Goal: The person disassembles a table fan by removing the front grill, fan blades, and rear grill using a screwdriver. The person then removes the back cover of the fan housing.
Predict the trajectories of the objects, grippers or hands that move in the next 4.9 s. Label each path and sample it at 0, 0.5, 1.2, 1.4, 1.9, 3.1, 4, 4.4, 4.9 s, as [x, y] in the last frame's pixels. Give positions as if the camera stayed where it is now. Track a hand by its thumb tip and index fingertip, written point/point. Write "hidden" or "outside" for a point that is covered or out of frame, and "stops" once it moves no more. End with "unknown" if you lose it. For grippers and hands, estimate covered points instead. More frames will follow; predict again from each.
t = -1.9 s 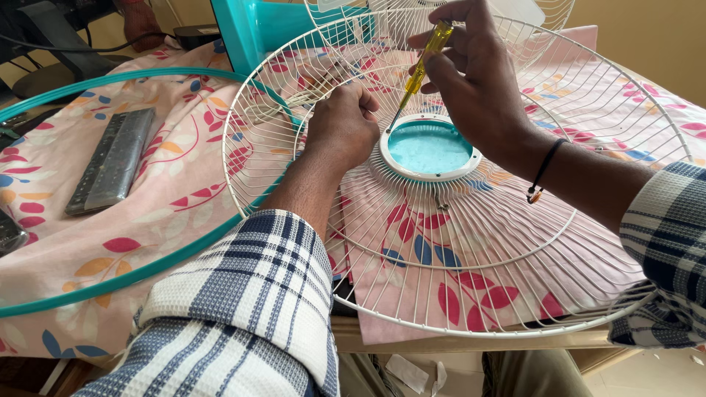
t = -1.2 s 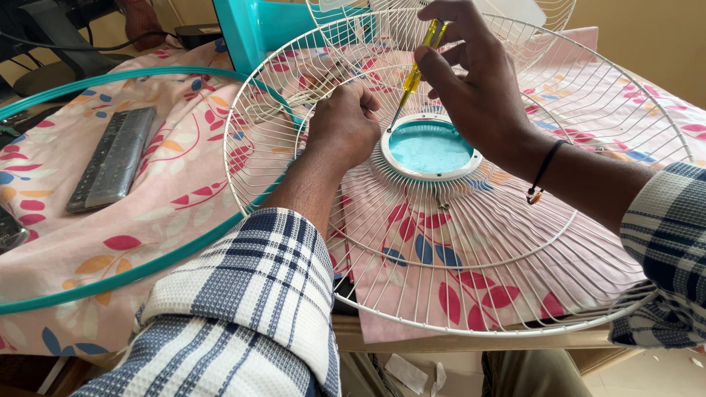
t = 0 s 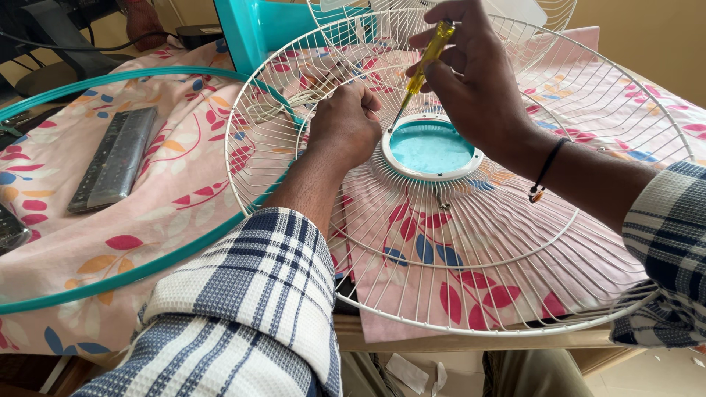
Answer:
yellow-handled screwdriver: [422, 68] [424, 67] [419, 69] [422, 67] [462, 53] hidden [496, 121] stops
right hand: [432, 64]/[434, 20] [417, 56]/[429, 23] [414, 58]/[426, 20] [432, 59]/[441, 20] [470, 21]/[488, 15] [435, 99]/[436, 84] [394, 133]/[388, 125] [391, 128]/[385, 123] [403, 119]/[393, 111]

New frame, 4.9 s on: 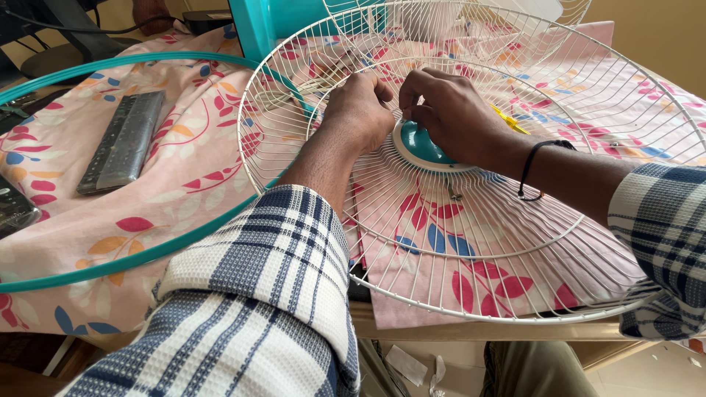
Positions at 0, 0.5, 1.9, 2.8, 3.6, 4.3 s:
white wire front grill: [452, 157] [457, 157] [435, 147] [431, 142] [436, 147] [446, 148]
left hand: [379, 123]/[388, 100] [403, 139]/[392, 112] [400, 135]/[392, 114] [406, 133]/[387, 106] [401, 138]/[391, 109] [466, 177]/[426, 149]
right hand: [418, 112]/[408, 103] [448, 76]/[456, 75] [648, 151]/[656, 124] outside [508, 134]/[516, 118] [513, 138]/[514, 127]

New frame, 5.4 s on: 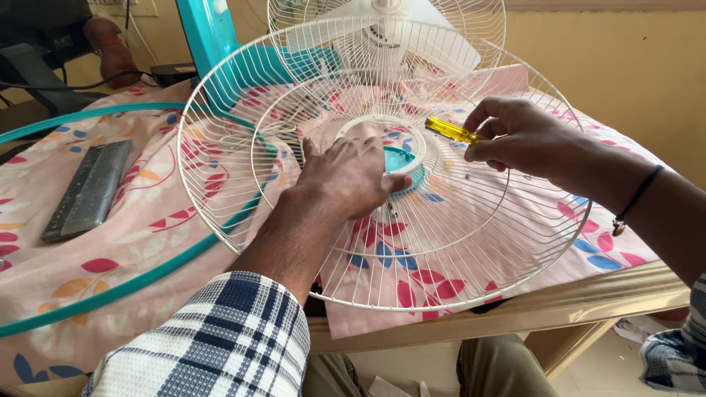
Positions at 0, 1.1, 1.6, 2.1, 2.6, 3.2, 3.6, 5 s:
yellow-handled screwdriver: [463, 135] [473, 159] [502, 156] [543, 156] [583, 152] [596, 161] [591, 162] [557, 161]
white wire front grill: [382, 154] [332, 123] [337, 109] [362, 94] [407, 101] [422, 91] [411, 98] [368, 110]
teal round center cap: [399, 169] [399, 169] [399, 169] [399, 169] [399, 169] [399, 169] [384, 159] [355, 112]
left hand: [413, 182]/[378, 142] [369, 143]/[329, 155] [378, 151]/[345, 138] [390, 145]/[362, 114] [260, 115]/[238, 103] [369, 161]/[329, 159] [378, 164]/[343, 157] [366, 127]/[340, 132]
right hand: [467, 155]/[467, 137] [478, 170]/[477, 171] [503, 146]/[489, 151] [527, 129]/[513, 138] [565, 135]/[557, 145] [589, 133]/[591, 154] [582, 137]/[567, 151] [555, 133]/[536, 149]

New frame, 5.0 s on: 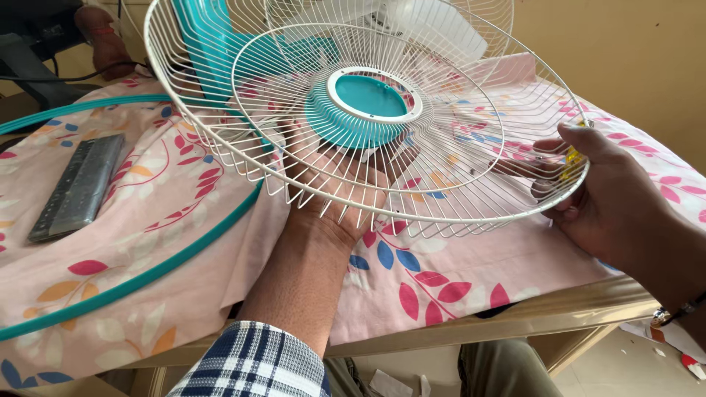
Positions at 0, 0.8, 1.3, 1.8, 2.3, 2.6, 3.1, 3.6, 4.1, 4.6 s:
yellow-handled screwdriver: [571, 163] [528, 167] [489, 179] [418, 148] [402, 159] [390, 165] [352, 165] [360, 182] [399, 170] [375, 187]
white wire front grill: [370, 107] [313, 114] [271, 109] [175, 111] [183, 137] [163, 138] [129, 202] [127, 197] [127, 197] [70, 189]
teal round center cap: [356, 111] [303, 119] [260, 114] [179, 157] [174, 177] [186, 184] stops
left hand: [367, 126]/[340, 131] [316, 135]/[294, 139] [281, 147]/[260, 152] [180, 169]/[160, 174] [160, 194]/[136, 200] [59, 203]/[51, 217] outside outside [369, 191]/[312, 161] [232, 199]/[233, 192]
right hand: [570, 133]/[549, 150] [521, 125]/[510, 143] [477, 148]/[475, 156] [409, 126]/[408, 123] [401, 134]/[405, 139] [392, 136]/[398, 145] [352, 148]/[357, 159] [371, 146]/[364, 163] [408, 168]/[409, 145] [386, 184]/[376, 169]

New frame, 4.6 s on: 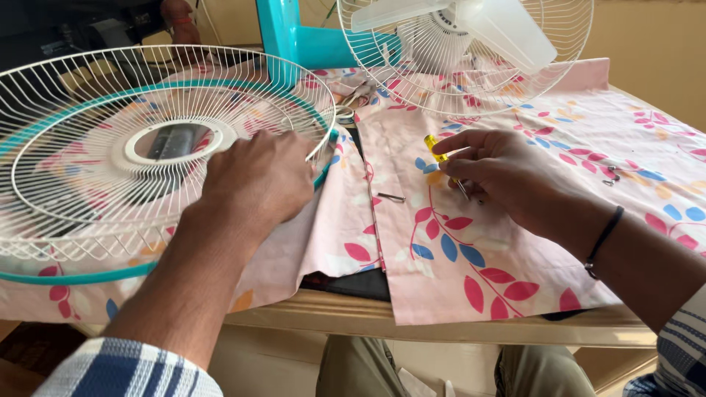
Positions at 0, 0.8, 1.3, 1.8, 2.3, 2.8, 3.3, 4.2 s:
yellow-handled screwdriver: [445, 163] [449, 131] stops
teal table fan body with rear grill: [421, 40] [421, 40] [421, 40] [421, 40] [429, 32] [444, 31] [445, 39] [452, 24]
translucent white fan blades: [466, 9] [466, 9] [466, 9] [466, 9] [466, 9] [466, 9] [466, 9] outside
left hand: [299, 170]/[297, 165] [418, 143]/[399, 118] [446, 110]/[412, 89] [433, 132]/[406, 114] [415, 140]/[405, 128] [416, 97]/[381, 107] [398, 76]/[387, 92] [364, 74]/[362, 64]
right hand: [445, 168]/[433, 154] [470, 151]/[461, 136] [502, 115]/[487, 90] [495, 117]/[503, 97] [490, 128]/[504, 109] [528, 116]/[526, 106] [564, 88]/[588, 48] [622, 25]/[615, 10]

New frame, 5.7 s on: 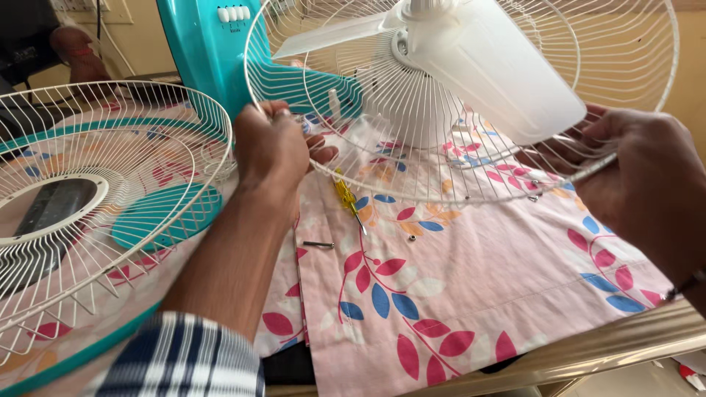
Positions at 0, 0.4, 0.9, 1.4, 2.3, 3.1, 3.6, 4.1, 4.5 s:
white wire front grill: [50, 212] [50, 212] [50, 212] [50, 212] [94, 143] [95, 154] stops
teal table fan body with rear grill: [397, 88] [417, 93] [425, 97] [415, 99] [414, 78] [413, 91] [421, 78] [426, 75] [432, 72]
translucent white fan blades: [435, 24] [454, 41] [461, 49] [451, 49] [439, 40] [438, 48] [435, 37] [434, 38] [456, 38]
left hand: [284, 114]/[289, 108] [310, 173]/[306, 164] [306, 165]/[299, 189] [228, 195]/[222, 195] [249, 135]/[236, 123] [336, 96]/[315, 75] [410, 52]/[340, 70] [391, 37]/[375, 71] [414, 41]/[402, 59]
right hand: [593, 128]/[569, 112] [627, 169]/[609, 141] [640, 159]/[616, 138] [635, 156]/[616, 139] [585, 141]/[583, 123] [594, 155]/[587, 138] [603, 19]/[606, 4] [466, 32]/outside [492, 59]/[502, 12]

